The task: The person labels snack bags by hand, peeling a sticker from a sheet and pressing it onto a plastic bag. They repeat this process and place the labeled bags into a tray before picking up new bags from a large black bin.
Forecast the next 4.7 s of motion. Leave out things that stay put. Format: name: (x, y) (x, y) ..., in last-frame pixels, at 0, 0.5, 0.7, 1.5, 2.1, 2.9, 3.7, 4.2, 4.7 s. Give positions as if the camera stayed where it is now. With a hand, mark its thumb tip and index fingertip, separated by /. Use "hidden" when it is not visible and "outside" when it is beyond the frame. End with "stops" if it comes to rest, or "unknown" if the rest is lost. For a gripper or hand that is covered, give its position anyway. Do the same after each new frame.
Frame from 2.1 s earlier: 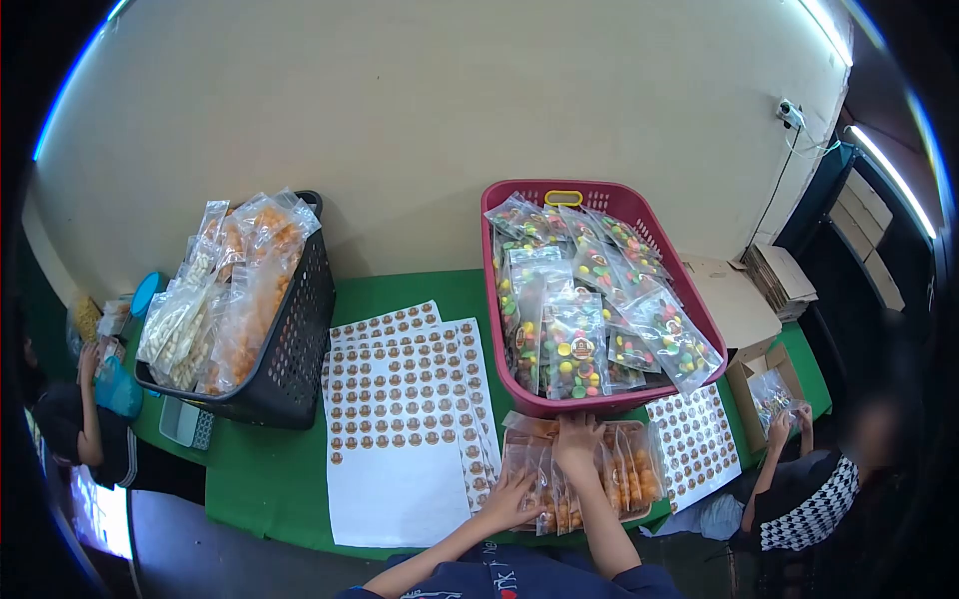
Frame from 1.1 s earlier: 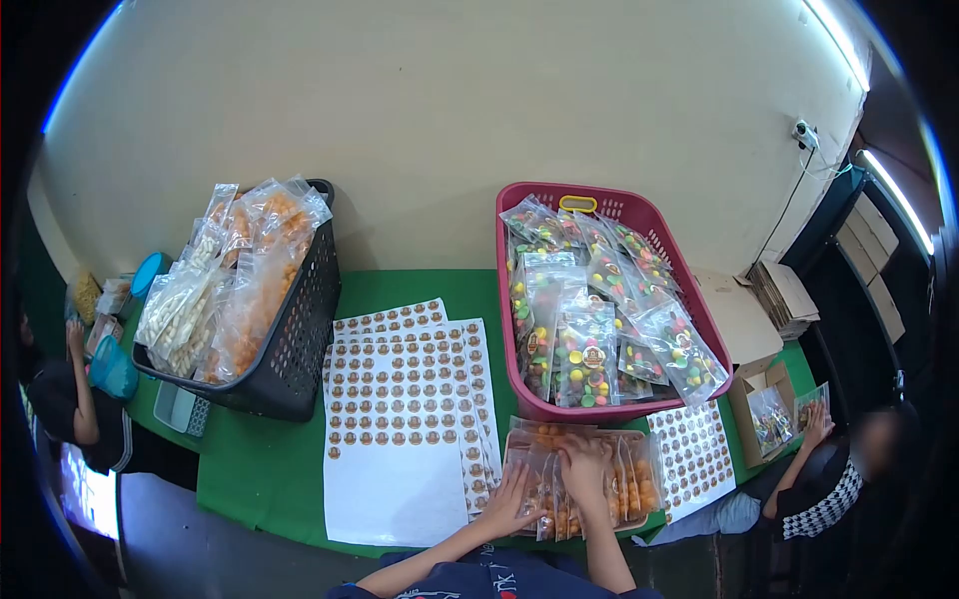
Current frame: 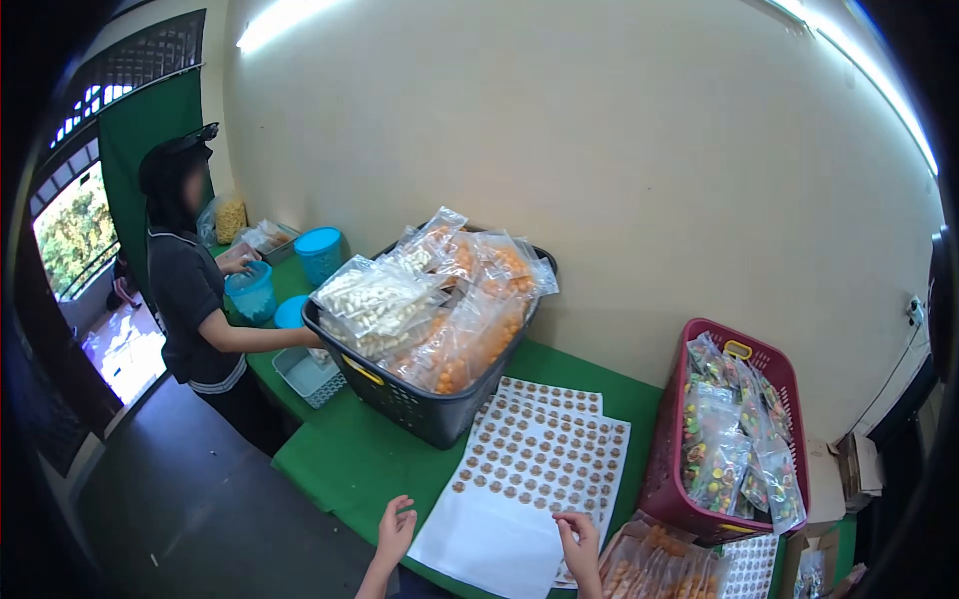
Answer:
clear bag of orange snack balls: (482, 341) (482, 341) (482, 341) (446, 348) (392, 474) (407, 487) (384, 486) (306, 445) (299, 441)
left hand: (415, 512)/(406, 497) (374, 453)/(377, 446) (350, 442)/(354, 437) (327, 429)/(334, 425) (354, 457)/(352, 475) (378, 499)/(377, 512) (366, 470)/(379, 477) (287, 434)/(296, 431) (279, 431)/(289, 429)
right hand: (563, 521)/(559, 517) (447, 432)/(447, 421) (403, 391)/(419, 372) (379, 402)/(386, 370) (387, 492)/(383, 491) (400, 508)/(392, 516) (373, 497)/(370, 504) (455, 485)/(460, 480) (458, 489)/(463, 487)

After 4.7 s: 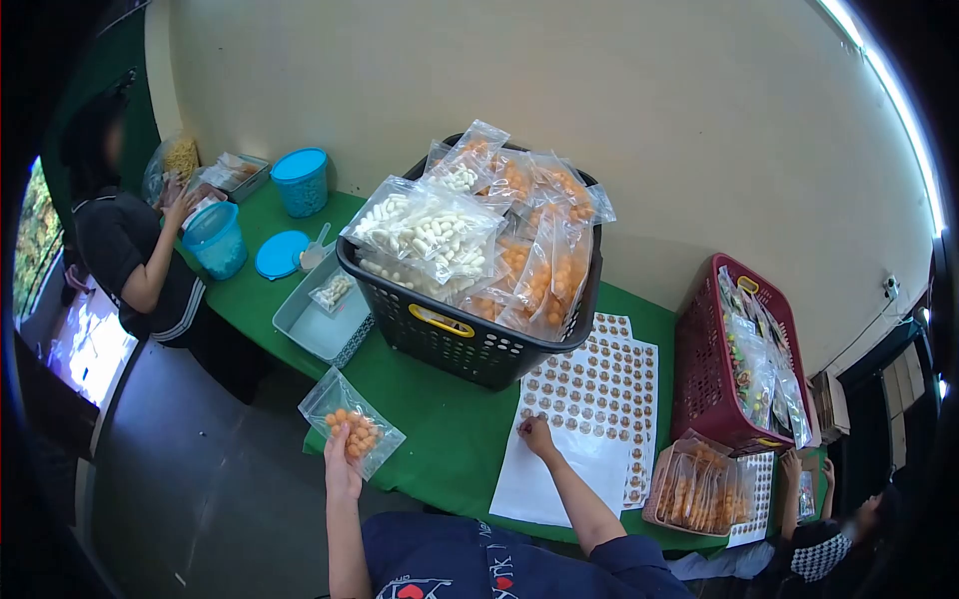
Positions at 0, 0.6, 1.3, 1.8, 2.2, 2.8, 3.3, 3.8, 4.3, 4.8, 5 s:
left hand: (343, 426)/(350, 418) (343, 424)/(347, 415) (345, 425)/(349, 417) (350, 421)/(355, 412) (348, 418)/(352, 411) (354, 420)/(356, 412) (354, 427)/(358, 420) (360, 429)/(363, 421) stops

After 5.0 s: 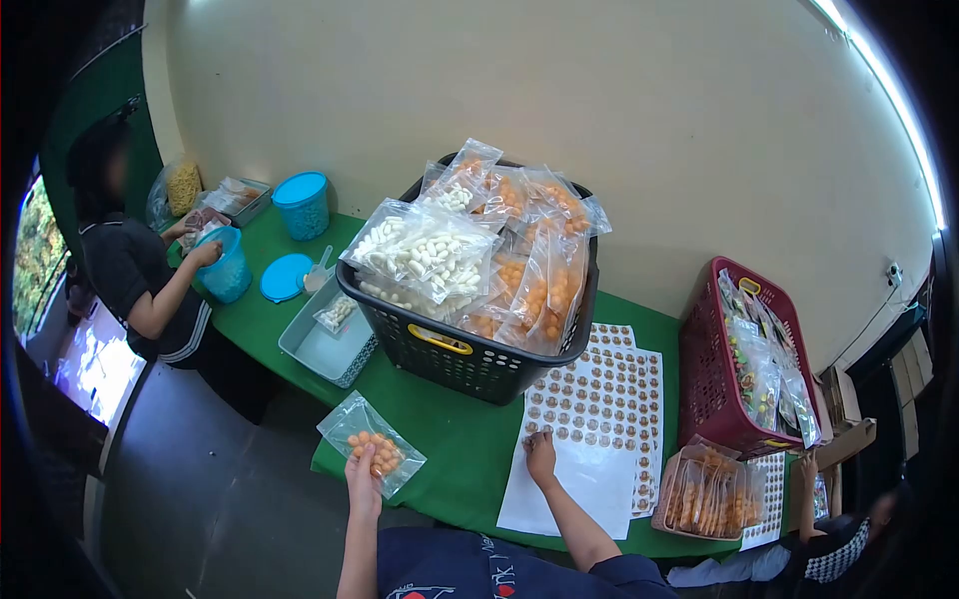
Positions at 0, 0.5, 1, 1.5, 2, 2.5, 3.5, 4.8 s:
clear bag of orange snack balls: (370, 445) (395, 443) (468, 451) (486, 458) (479, 459) (481, 460) (515, 468) (687, 471)
round brown sticker: (527, 442) (530, 448) (531, 450) (489, 472) (480, 470) (484, 469) hidden hidden
left hand: (369, 445)/(373, 440) (394, 444)/(397, 439) (464, 456)/(469, 445) (478, 463)/(485, 454) (480, 477)/(479, 456) (478, 473)/(481, 456) (517, 489)/(517, 465) (674, 474)/(672, 474)
right hand: (527, 443)/(532, 440) (532, 445)/(530, 445) (541, 448)/(537, 446) (501, 469)/(511, 452) (492, 469)/(507, 454) (494, 468)/(518, 447) (524, 474)/(525, 464) (699, 478)/(692, 469)

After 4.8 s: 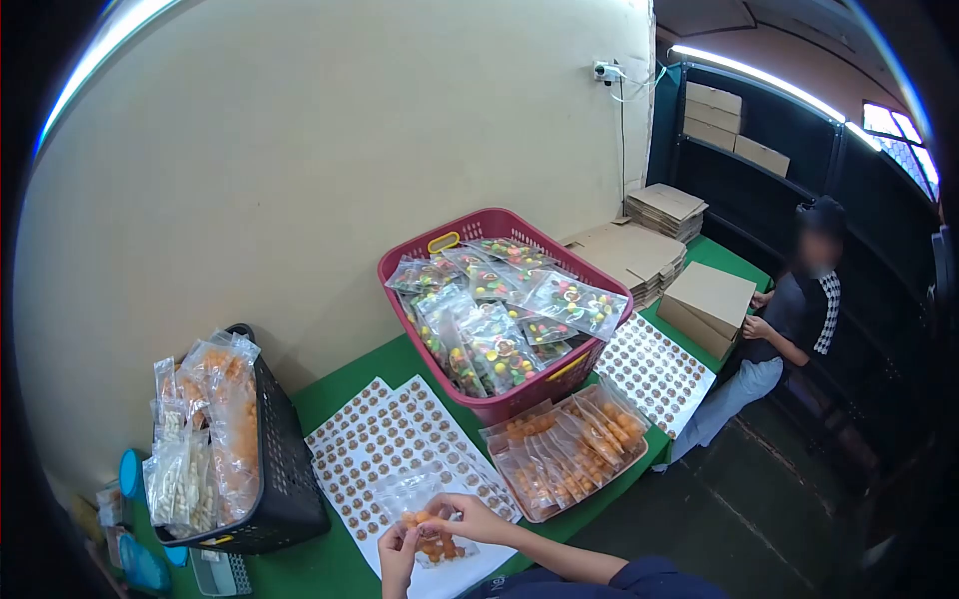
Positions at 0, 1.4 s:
clear bag of orange snack balls: (424, 518) (613, 454)
left hand: (414, 529)/(418, 526) (614, 467)/(603, 462)
right hand: (429, 524)/(427, 514) (622, 461)/(616, 455)

